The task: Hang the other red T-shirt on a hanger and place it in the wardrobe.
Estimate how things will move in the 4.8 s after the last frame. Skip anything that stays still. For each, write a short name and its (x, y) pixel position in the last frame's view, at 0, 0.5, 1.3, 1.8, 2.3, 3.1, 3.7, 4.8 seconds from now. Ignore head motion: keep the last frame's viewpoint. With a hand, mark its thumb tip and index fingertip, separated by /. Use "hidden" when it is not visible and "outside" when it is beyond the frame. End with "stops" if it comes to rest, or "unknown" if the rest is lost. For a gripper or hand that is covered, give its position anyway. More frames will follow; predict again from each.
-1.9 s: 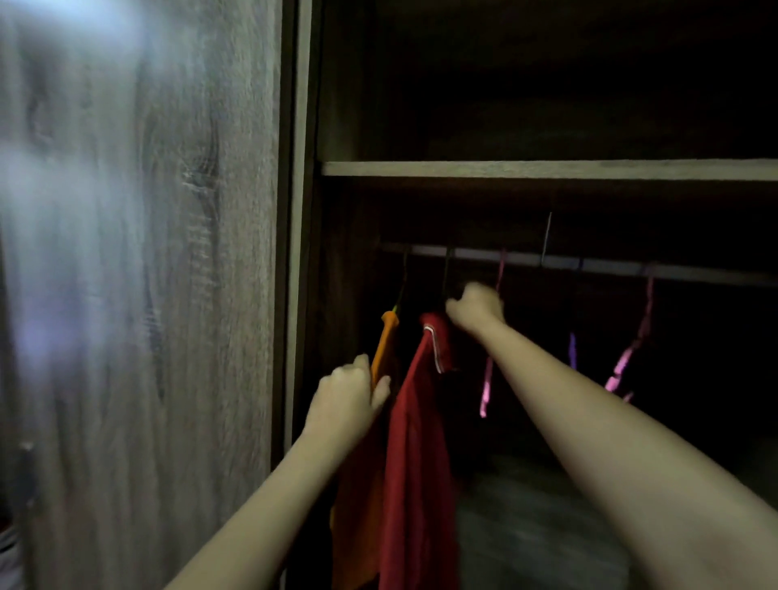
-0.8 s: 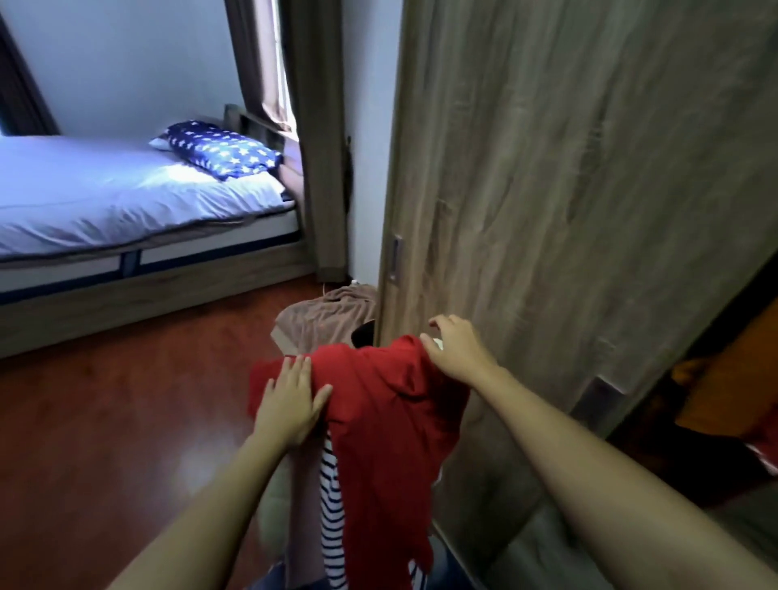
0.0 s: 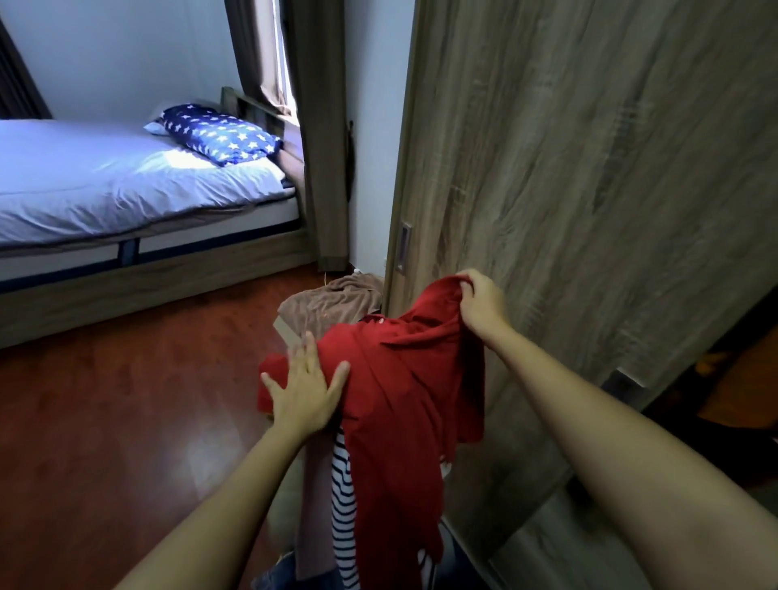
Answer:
red polo shirt with yellow collar trim: (395, 408) (468, 444) (645, 529) outside outside outside outside outside
left hand: (347, 361)/(305, 332) (518, 253)/(487, 256) (535, 308)/(547, 285) (562, 286)/(560, 296) (679, 327)/(691, 335) outside outside (755, 371)/outside
right hand: (466, 284)/(457, 280) (628, 152)/(605, 133) outside outside outside outside outside outside

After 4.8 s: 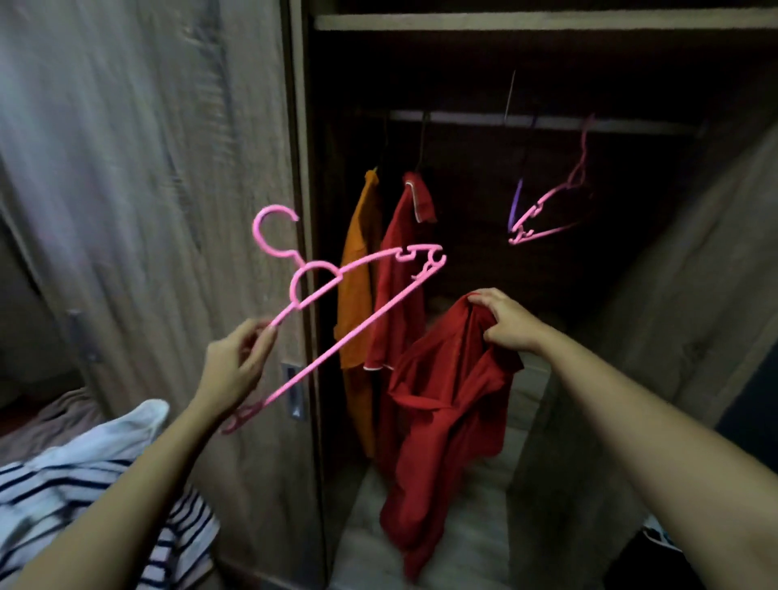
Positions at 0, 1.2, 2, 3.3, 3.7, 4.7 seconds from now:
red polo shirt with yellow collar trim: (444, 414) (466, 465) (456, 499) (398, 431) (393, 442) (435, 435)
pink plastic hanger: (331, 310) (375, 318) (429, 352) (382, 264) (410, 280) (456, 283)
left hand: (272, 332)/(282, 337) (375, 437)/(375, 410) (353, 381)/(339, 333) (267, 299)/(228, 310) (256, 285)/(252, 311) (311, 319)/(335, 288)
right hand: (490, 338)/(469, 304) (434, 289)/(461, 286) (470, 346)/(504, 353) (536, 275)/(533, 266) (522, 284)/(527, 306) (560, 278)/(551, 291)

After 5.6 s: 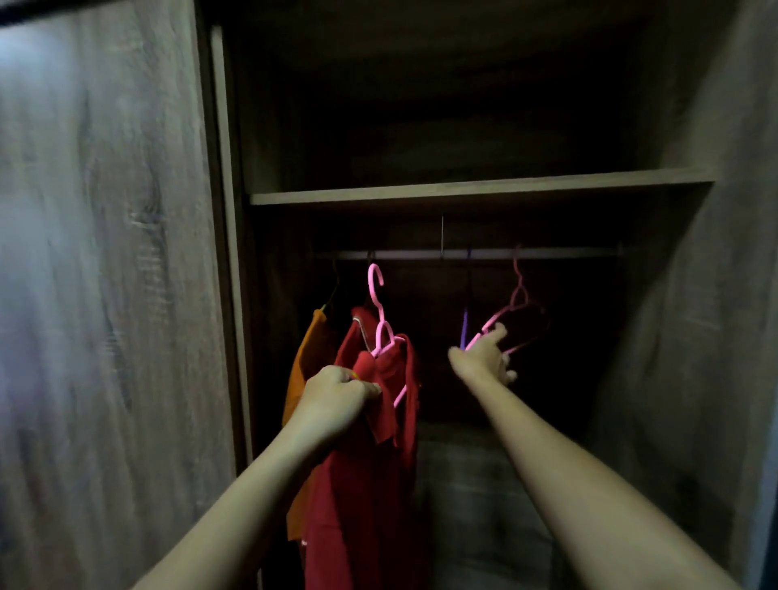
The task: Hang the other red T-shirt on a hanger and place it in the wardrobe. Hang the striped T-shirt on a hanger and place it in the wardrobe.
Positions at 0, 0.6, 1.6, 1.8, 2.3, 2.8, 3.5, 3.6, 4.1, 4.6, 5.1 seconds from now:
red polo shirt with yellow collar trim: (362, 480) (429, 422) (468, 448) (460, 447) (440, 454) (431, 457) (429, 449) stops
pink plastic hanger: (384, 347) (404, 278) (417, 298) (420, 298) (419, 300) (420, 299) (420, 291) stops
purple plastic hanger: (464, 326) (539, 324) (527, 332) (526, 333) (532, 333) (535, 327) (520, 332) (514, 335) stops
pink plastic hanger: (511, 319) (544, 312) (531, 321) (531, 320) (538, 322) (552, 324) (540, 313) (531, 324) stops
left hand: (379, 386)/(368, 401) (415, 298)/(406, 302) (463, 340)/(424, 318) (461, 351)/(426, 319) (444, 353)/(426, 336) (434, 352)/(421, 338) (408, 350)/(394, 329) (365, 368)/(359, 345) outside outside outside
right hand: (453, 350)/(497, 330) (576, 338)/(584, 326) (549, 362)/(555, 330) (553, 362)/(554, 334) (567, 360)/(574, 343) (563, 362)/(573, 331) (503, 373)/(518, 336) (451, 382)/(456, 350) (100, 585)/(121, 537) outside outside

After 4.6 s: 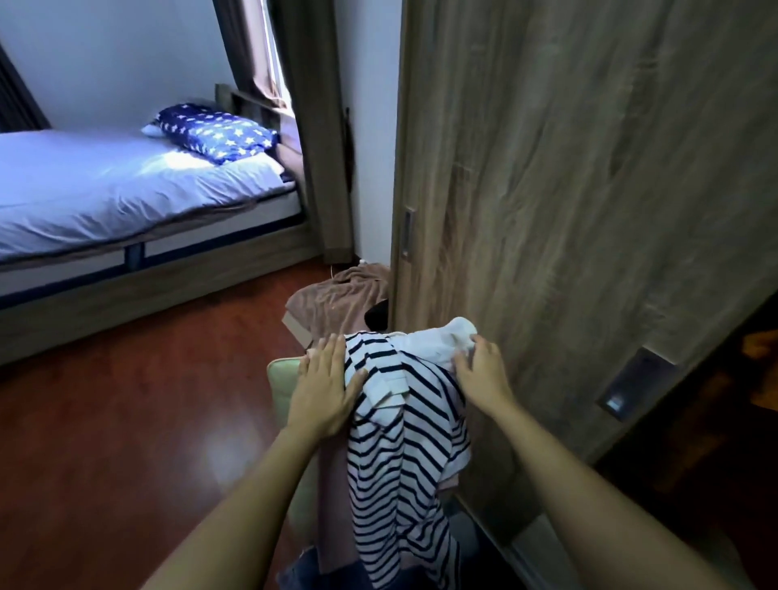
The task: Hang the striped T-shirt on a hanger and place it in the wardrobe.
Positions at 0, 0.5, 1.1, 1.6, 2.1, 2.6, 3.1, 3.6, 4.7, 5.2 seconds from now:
white and navy striped shirt: (404, 438) (403, 432) (419, 394) (582, 400) (628, 439) (691, 479) (705, 527) outside outside outside
left hand: (364, 369)/(338, 335) (359, 367)/(337, 331) (448, 243)/(443, 224) (476, 196)/(474, 209) (604, 106)/(648, 112) (585, 209)/(623, 214) (664, 275)/(691, 268) outside outside outside
right hand: (458, 349)/(470, 335) (462, 314)/(466, 313) (480, 168)/(474, 172) outside outside outside outside outside unknown

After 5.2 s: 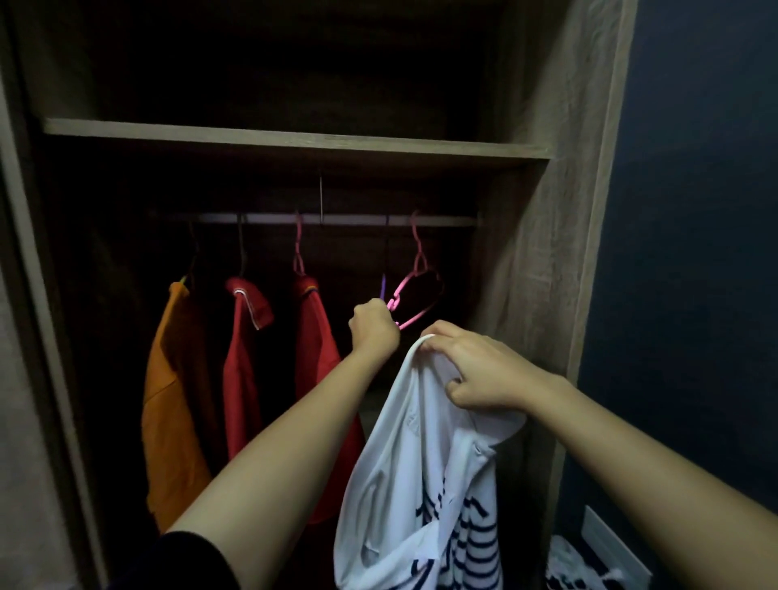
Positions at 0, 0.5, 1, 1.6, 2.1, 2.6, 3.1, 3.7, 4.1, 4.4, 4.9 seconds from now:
purple plastic hanger: (383, 290) (377, 294) (378, 296) (360, 289) (332, 299) (287, 314) (219, 338) outside outside (95, 515) (320, 501)
white and navy striped shirt: (425, 487) (439, 487) (450, 495) (427, 470) (428, 430) (430, 445) (414, 579) outside outside outside outside
left hand: (390, 321)/(378, 316) (381, 321)/(373, 325) (392, 322)/(383, 332) (363, 308)/(351, 297) (369, 286)/(365, 280) (344, 276)/(342, 267) (143, 362)/(160, 372) outside outside outside outside
right hand: (449, 384)/(416, 349) (460, 387)/(423, 355) (463, 384)/(425, 354) (451, 379)/(413, 348) (449, 366)/(416, 336) (444, 376)/(415, 341) (449, 417)/(423, 385) (370, 493)/(319, 445) (239, 496)/(233, 435) (188, 463)/(248, 405) (378, 485)/(406, 447)

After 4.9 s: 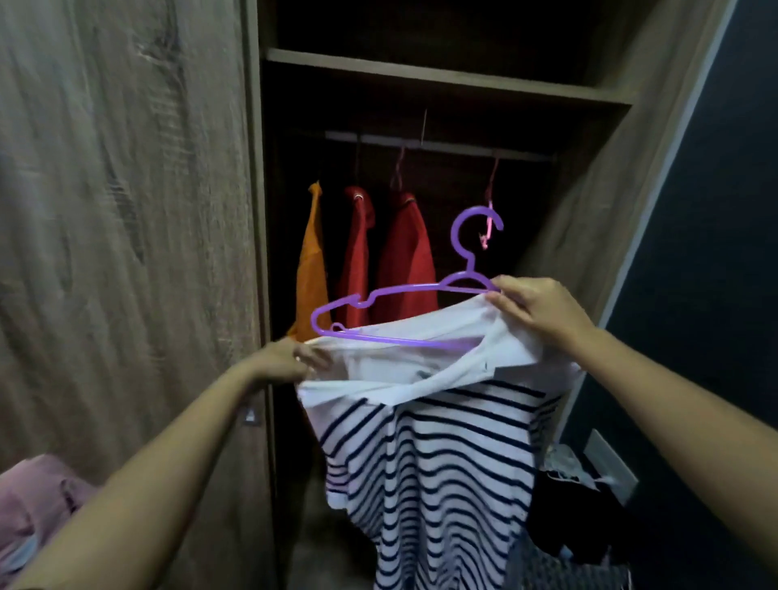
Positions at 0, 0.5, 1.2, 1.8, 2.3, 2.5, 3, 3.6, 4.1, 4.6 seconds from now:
purple plastic hanger: (456, 302) (429, 307) (409, 255) (425, 259) (428, 231) (427, 231) (451, 220) (437, 250) (481, 248) (501, 238)
white and navy striped shirt: (438, 444) (415, 434) (413, 372) (411, 371) (434, 360) (425, 357) (426, 365) (438, 373) (433, 367) (496, 347)
left hand: (308, 378)/(327, 372) (361, 294)/(357, 280) (334, 265)/(325, 270) (336, 251)/(320, 269) (327, 242)/(337, 238) (322, 232)/(331, 233) (312, 332)/(301, 323) (359, 296)/(351, 292) (434, 291)/(410, 302) (440, 252)/(436, 245)
right hand: (492, 293)/(496, 295) (458, 300)/(459, 296) (530, 248)/(512, 234) (477, 255)/(481, 269) (489, 212)/(492, 210) (512, 211)/(484, 215) (532, 213)/(518, 207) (508, 238)/(491, 233) (448, 241)/(442, 262) (480, 273)/(492, 264)

